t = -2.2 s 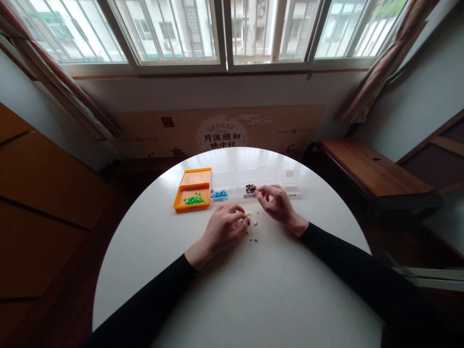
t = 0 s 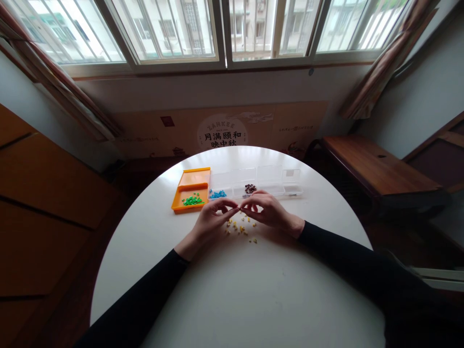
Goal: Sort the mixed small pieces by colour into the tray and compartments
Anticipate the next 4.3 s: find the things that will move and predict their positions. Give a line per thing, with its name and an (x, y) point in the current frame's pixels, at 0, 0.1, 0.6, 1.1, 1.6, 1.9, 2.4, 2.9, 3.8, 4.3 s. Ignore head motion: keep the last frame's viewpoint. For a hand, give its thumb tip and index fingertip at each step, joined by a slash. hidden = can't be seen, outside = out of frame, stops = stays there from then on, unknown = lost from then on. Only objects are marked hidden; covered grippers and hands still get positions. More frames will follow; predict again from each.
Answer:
dark red bead: (240, 207) (240, 207) (244, 201) (246, 196) hidden hidden hidden hidden hidden hidden
small white bead: hidden hidden hidden hidden hidden hidden hidden (228, 214) (242, 213) (242, 212)
left hand: (239, 209)/(238, 207) (239, 209)/(237, 206) (238, 213)/(239, 212) (237, 212)/(237, 213) (228, 209)/(230, 209) (225, 214)/(227, 214) (224, 218)/(228, 218) (226, 216)/(228, 216) (240, 216)/(240, 213) (239, 214)/(240, 212)
right hand: (242, 210)/(241, 210) (242, 210)/(242, 209) (247, 204)/(246, 202) (249, 198)/(248, 198) (256, 186)/(256, 187) (254, 207)/(252, 208) (250, 214)/(249, 215) (249, 209)/(249, 210) (246, 213)/(245, 214) (244, 214)/(245, 214)

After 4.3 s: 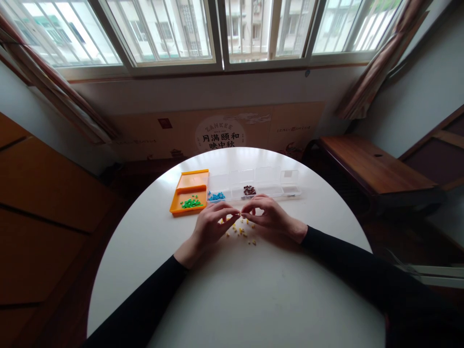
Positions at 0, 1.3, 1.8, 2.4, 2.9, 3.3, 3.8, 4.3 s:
small white bead: (241, 214) (267, 186) hidden hidden hidden hidden hidden hidden
small white bead: hidden (226, 218) (232, 213) (240, 217) (240, 216) (266, 185) hidden hidden
left hand: (238, 216)/(239, 214) (224, 219)/(227, 218) (229, 215)/(231, 216) (238, 220)/(238, 219) (237, 219)/(238, 218) (226, 217)/(225, 221) (223, 227)/(226, 228) (229, 225)/(225, 227)
right hand: (243, 216)/(244, 216) (268, 187)/(267, 188) (251, 208)/(252, 210) (244, 218)/(243, 217) (244, 218)/(244, 217) (267, 186)/(268, 186) (260, 193)/(260, 194) (260, 195)/(258, 195)

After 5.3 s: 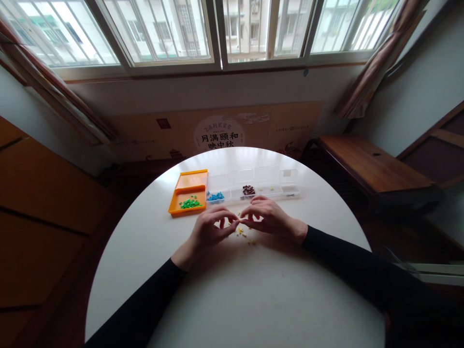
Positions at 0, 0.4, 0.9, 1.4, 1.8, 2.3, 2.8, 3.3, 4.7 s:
small white bead: (239, 220) (243, 211) (248, 203) (270, 184) hidden hidden hidden hidden hidden
small white bead: hidden hidden hidden hidden (231, 225) (232, 223) (232, 216) (237, 215) (241, 218)
left hand: (238, 223)/(237, 222) (234, 218)/(236, 218) (228, 216)/(230, 219) (226, 225)/(229, 223) (227, 224)/(230, 226) (230, 222)/(229, 224) (230, 217)/(229, 219) (235, 217)/(236, 218) (241, 219)/(237, 219)
right hand: (243, 223)/(243, 221) (247, 213)/(246, 214) (250, 205)/(250, 206) (271, 184)/(271, 185) (268, 186)/(270, 188) (262, 191)/(264, 194) (258, 198)/(259, 201) (248, 218)/(244, 218) (244, 221)/(243, 219)

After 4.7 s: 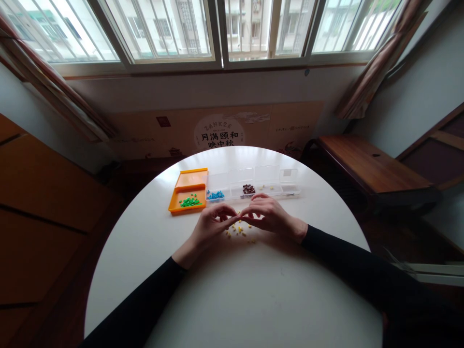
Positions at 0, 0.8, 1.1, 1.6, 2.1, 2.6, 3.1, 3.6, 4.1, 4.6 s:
small white bead: (240, 217) (248, 207) (252, 202) (260, 194) (268, 184) hidden hidden hidden hidden hidden
left hand: (241, 218)/(237, 218) (230, 216)/(230, 217) (230, 217)/(231, 218) (231, 217)/(230, 220) (231, 217)/(230, 220) (230, 216)/(234, 215) (234, 217)/(236, 217) (231, 217)/(232, 219) (233, 215)/(234, 216) (238, 217)/(239, 216)
right hand: (243, 220)/(242, 218) (250, 209)/(250, 211) (253, 204)/(252, 205) (261, 196)/(260, 195) (269, 185)/(269, 186) (254, 207)/(252, 209) (252, 213)/(248, 215) (251, 214)/(249, 215) (248, 216)/(247, 218) (244, 217)/(244, 217)

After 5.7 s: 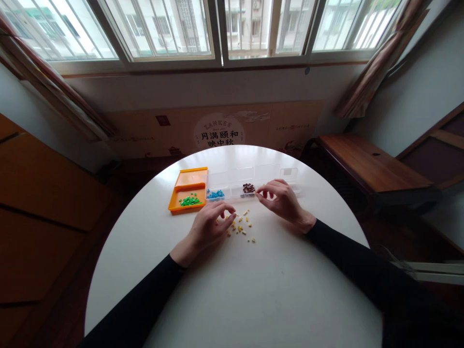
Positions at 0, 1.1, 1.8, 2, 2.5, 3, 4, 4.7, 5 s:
small white bead: hidden (237, 215) (242, 210) (242, 210) (242, 209) (242, 209) (255, 194) (265, 186) hidden
left hand: (233, 215)/(233, 215) (236, 215)/(234, 218) (243, 211)/(242, 213) (242, 211)/(242, 211) (242, 212)/(243, 210) (242, 212)/(242, 211) (228, 210)/(228, 213) (215, 216)/(219, 215) (210, 222)/(215, 220)
right hand: (257, 194)/(258, 197) (255, 198)/(257, 203) (243, 214)/(247, 213) (245, 212)/(246, 213) (247, 210)/(246, 211) (247, 211)/(245, 212) (258, 194)/(258, 198) (267, 186)/(267, 190) (267, 187)/(266, 191)

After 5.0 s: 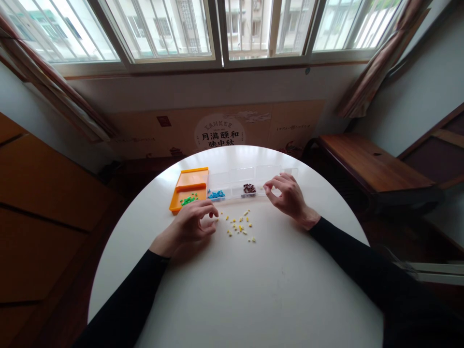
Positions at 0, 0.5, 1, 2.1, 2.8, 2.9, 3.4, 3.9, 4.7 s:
small white bead: (219, 217) (230, 220) (232, 218) (242, 211) (260, 189) (266, 185) hidden hidden hidden
small white bead: hidden hidden hidden hidden hidden hidden (242, 221) (241, 215) (249, 206)
left hand: (211, 222)/(215, 220) (229, 222)/(230, 225) (232, 219)/(230, 222) (240, 212)/(240, 215) (232, 214)/(233, 216) (233, 215)/(235, 216) (241, 220)/(241, 221) (241, 215)/(240, 216) (238, 218)/(239, 213)
right hand: (267, 187)/(266, 191) (255, 207)/(255, 210) (253, 209)/(253, 213) (246, 213)/(245, 214) (262, 189)/(264, 193) (268, 184)/(269, 188) (265, 187)/(266, 191) (251, 209)/(250, 210) (252, 207)/(253, 209)

